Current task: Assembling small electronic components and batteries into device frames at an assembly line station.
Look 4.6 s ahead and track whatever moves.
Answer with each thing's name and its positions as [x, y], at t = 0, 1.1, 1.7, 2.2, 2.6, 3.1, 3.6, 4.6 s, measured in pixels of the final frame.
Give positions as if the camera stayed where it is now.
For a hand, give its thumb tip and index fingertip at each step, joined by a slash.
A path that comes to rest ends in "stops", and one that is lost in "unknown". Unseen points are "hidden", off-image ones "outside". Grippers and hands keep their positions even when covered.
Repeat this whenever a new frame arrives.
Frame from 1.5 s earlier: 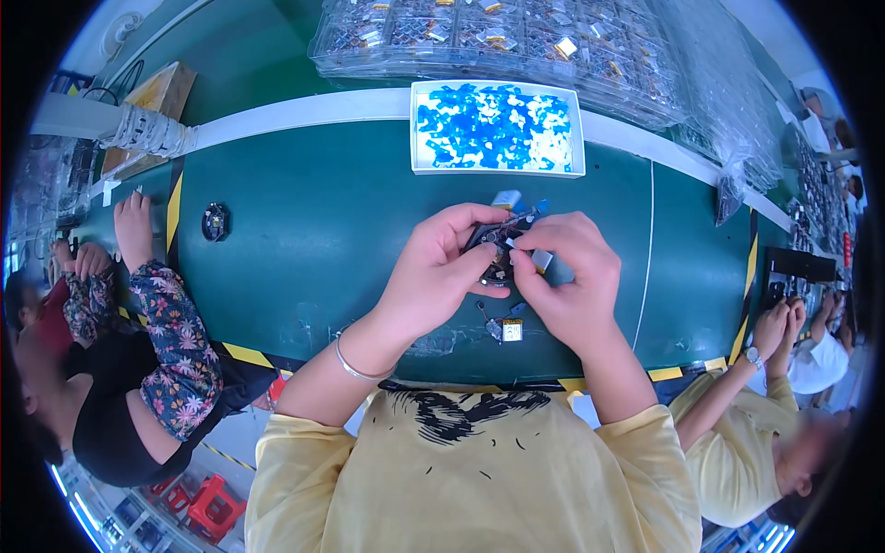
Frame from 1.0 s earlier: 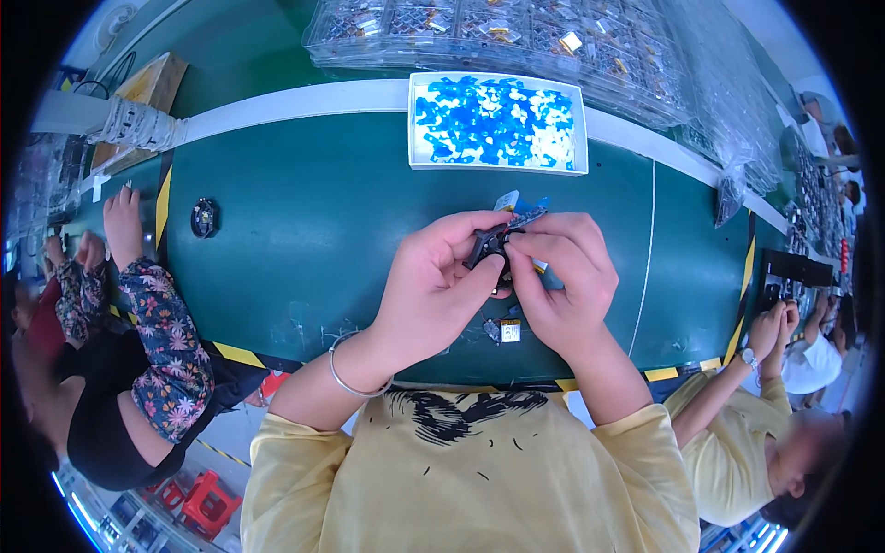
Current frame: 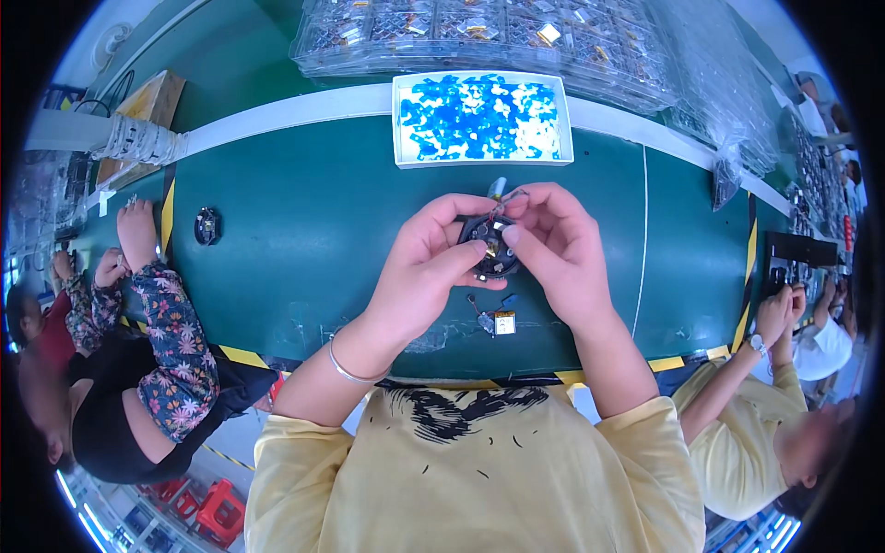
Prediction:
round black watch case with wired battery board: [489, 246] [717, 237] [731, 237] stops
round black watch case: [207, 225] [207, 225] [207, 225] [207, 225] [207, 225] [207, 225] [207, 225] [485, 227]
small circuit board with silver battery: hidden [524, 242] [497, 264] [491, 263] [496, 256] [485, 243] [545, 219] [558, 247]
left hand: [484, 236]/[499, 210] [495, 256]/[517, 248] [494, 236]/[499, 238] [486, 250]/[496, 240] [482, 249]/[493, 239] [475, 229]/[462, 227] [363, 204]/[355, 199] [487, 216]/[503, 185]
right hand: [513, 225]/[511, 207] [716, 228]/[722, 214] [530, 256]/[514, 230] [500, 232]/[493, 212] [515, 235]/[513, 230] [550, 197]/[543, 165] [531, 226]/[530, 216] [538, 236]/[545, 229]

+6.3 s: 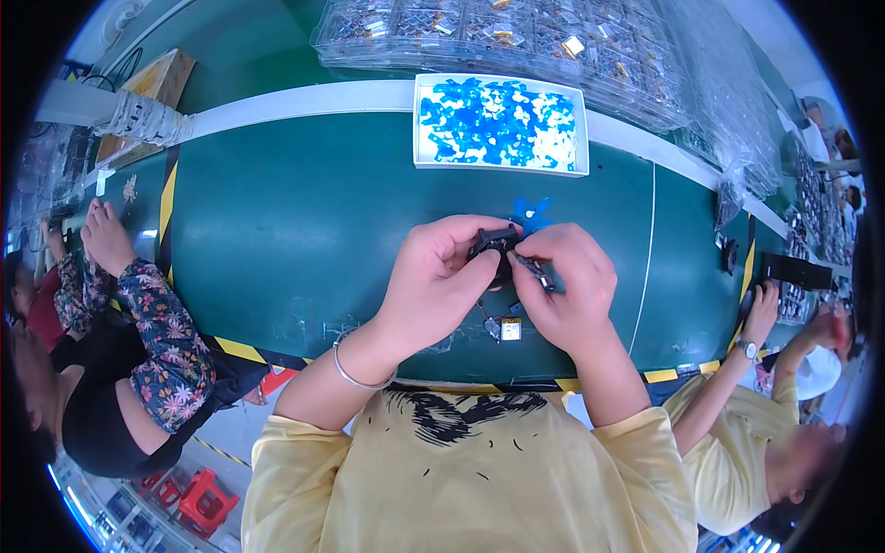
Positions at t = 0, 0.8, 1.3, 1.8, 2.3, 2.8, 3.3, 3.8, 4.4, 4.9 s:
round black watch case: [495, 254] [511, 246] [499, 248] [485, 254] [493, 256] [491, 253] [485, 250] [486, 248] [489, 274] [489, 266]
small circuit board with silver battery: [538, 272] [552, 246] [548, 239] [537, 245] [540, 237] [541, 237] [536, 239] [532, 231] [505, 223] [493, 210]
left hand: [494, 256]/[516, 227] [507, 263]/[525, 222] [487, 235]/[508, 213] [490, 231]/[506, 224] [485, 230]/[514, 224] [491, 243]/[513, 223] [490, 235]/[508, 224] [481, 243]/[504, 215] [515, 248]/[523, 246] [507, 246]/[515, 226]
right hand: [522, 257]/[527, 251] [521, 246]/[519, 227] [519, 249]/[518, 217] [534, 261]/[537, 235] [546, 248]/[551, 236] [546, 247]/[546, 231] [537, 251]/[541, 228] [549, 240]/[550, 212] [538, 246]/[541, 236] [526, 249]/[524, 245]

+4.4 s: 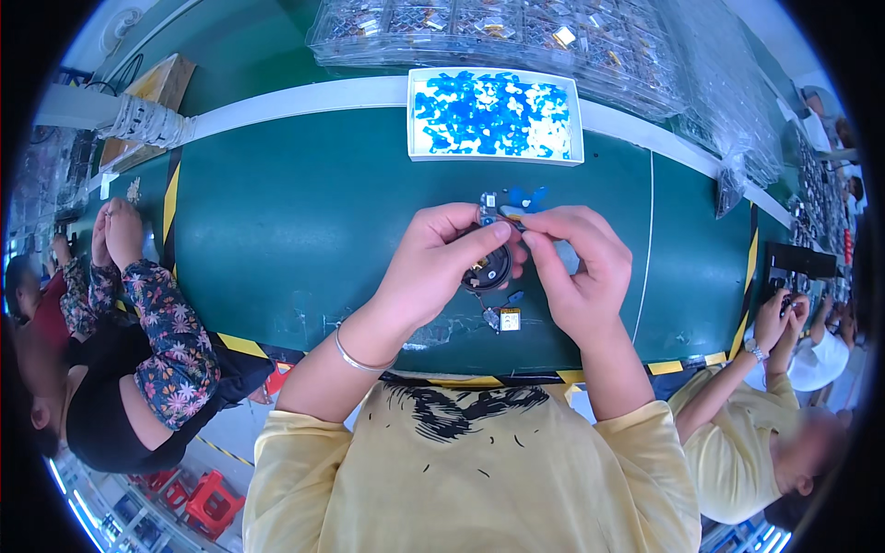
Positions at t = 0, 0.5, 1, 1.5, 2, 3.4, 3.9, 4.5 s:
round black watch case: [484, 261] [483, 252] [476, 250] [467, 243] [489, 237] [509, 234] [690, 240] [711, 269]
small circuit board with silver battery: [499, 212] [487, 197] [478, 193] [467, 190] [499, 186] [525, 184] [653, 221] [727, 252]
small circuit board with silver battery: [505, 319] [505, 319] [505, 319] [505, 319] [505, 319] [505, 319] [504, 318] [530, 242]
left hand: [510, 236]/[519, 234] [502, 234]/[510, 214] [488, 215]/[498, 210] [490, 212]/[491, 209] [488, 232]/[505, 205] [514, 239]/[525, 192] [482, 327]/[459, 313] [518, 256]/[524, 242]
right hand: [534, 234]/[535, 223] [522, 236]/[520, 233] [515, 235]/[518, 230] [539, 226]/[535, 222] [528, 238]/[535, 226] [520, 225]/[510, 204] [702, 239]/[697, 224] [570, 230]/[568, 223]

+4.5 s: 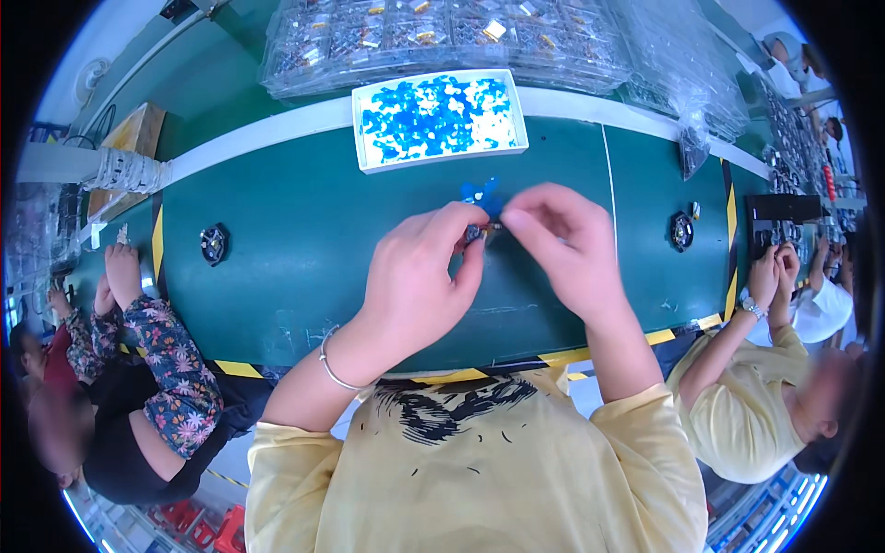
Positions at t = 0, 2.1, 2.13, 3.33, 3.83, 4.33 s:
round black watch case: [214, 243] [214, 243] [214, 243] [461, 200] [450, 205] [445, 206]
small circuit board with silver battery: [480, 231] [455, 204] [464, 205] [513, 205] [505, 212] [494, 216]
left hand: [475, 247]/[477, 232] [465, 237]/[468, 187] [469, 242]/[472, 190] [456, 201]/[471, 159] [463, 215]/[471, 175] [449, 221]/[461, 177]
right hand: [523, 214]/[520, 208] [474, 221]/[464, 191] [482, 215]/[474, 188] [494, 204]/[506, 196] [487, 204]/[498, 197] [477, 213]/[482, 202]

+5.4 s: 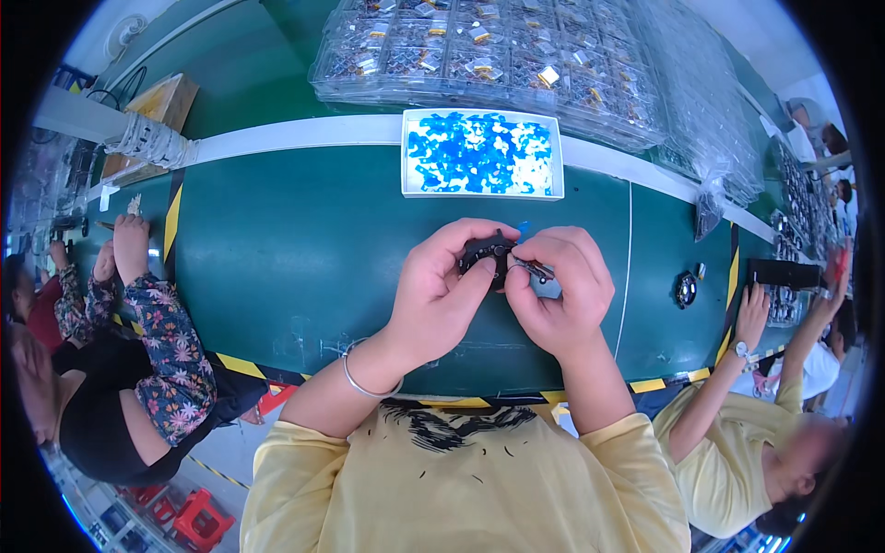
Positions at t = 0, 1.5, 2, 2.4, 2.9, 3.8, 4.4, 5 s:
round black watch case: [487, 259] [488, 260] [478, 254] [471, 251] [484, 286] [468, 269] [487, 265] [484, 265]
small circuit board with silver battery: [538, 272] [531, 248] [523, 248] [515, 238] [494, 234] [469, 215] [491, 211] [506, 220]
left hand: [487, 262]/[510, 232] [481, 244]/[500, 217] [477, 233]/[489, 227] [471, 233]/[479, 230] [494, 254]/[500, 248] [482, 229]/[484, 230] [489, 245]/[506, 230] [492, 276]/[507, 230]
right hand: [520, 261]/[524, 252] [511, 262]/[505, 231] [514, 270]/[516, 227] [524, 262]/[526, 228] [524, 252]/[525, 245] [528, 274]/[525, 270] [520, 252]/[527, 241] [510, 258]/[516, 252]

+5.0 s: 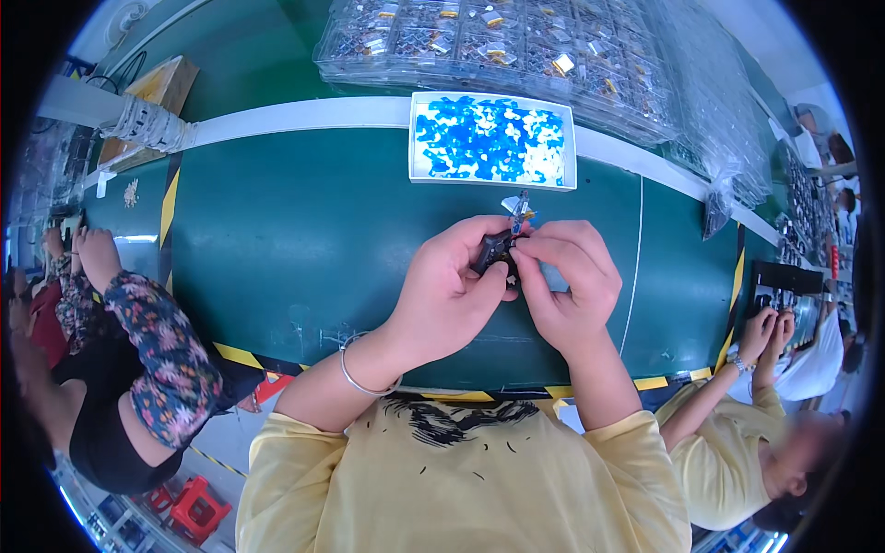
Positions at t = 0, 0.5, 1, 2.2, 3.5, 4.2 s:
clear plastic compartment tray: [498, 44] [498, 44] [498, 44] [498, 44] [571, 131] [520, 291]
bunch of small battery and circuit board modules: hidden hidden hidden outside [368, 3] [320, 327]
left hand: [502, 268]/[519, 221] [502, 268]/[520, 221] [497, 263]/[515, 216] [380, 156]/[388, 127] [194, 81]/[220, 21] [191, 302]/[239, 277]
right hand: [522, 250]/[528, 245] [519, 247]/[523, 232] [517, 242]/[506, 231] [713, 234]/[719, 232] [775, 206]/[769, 186] [740, 329]/[712, 331]

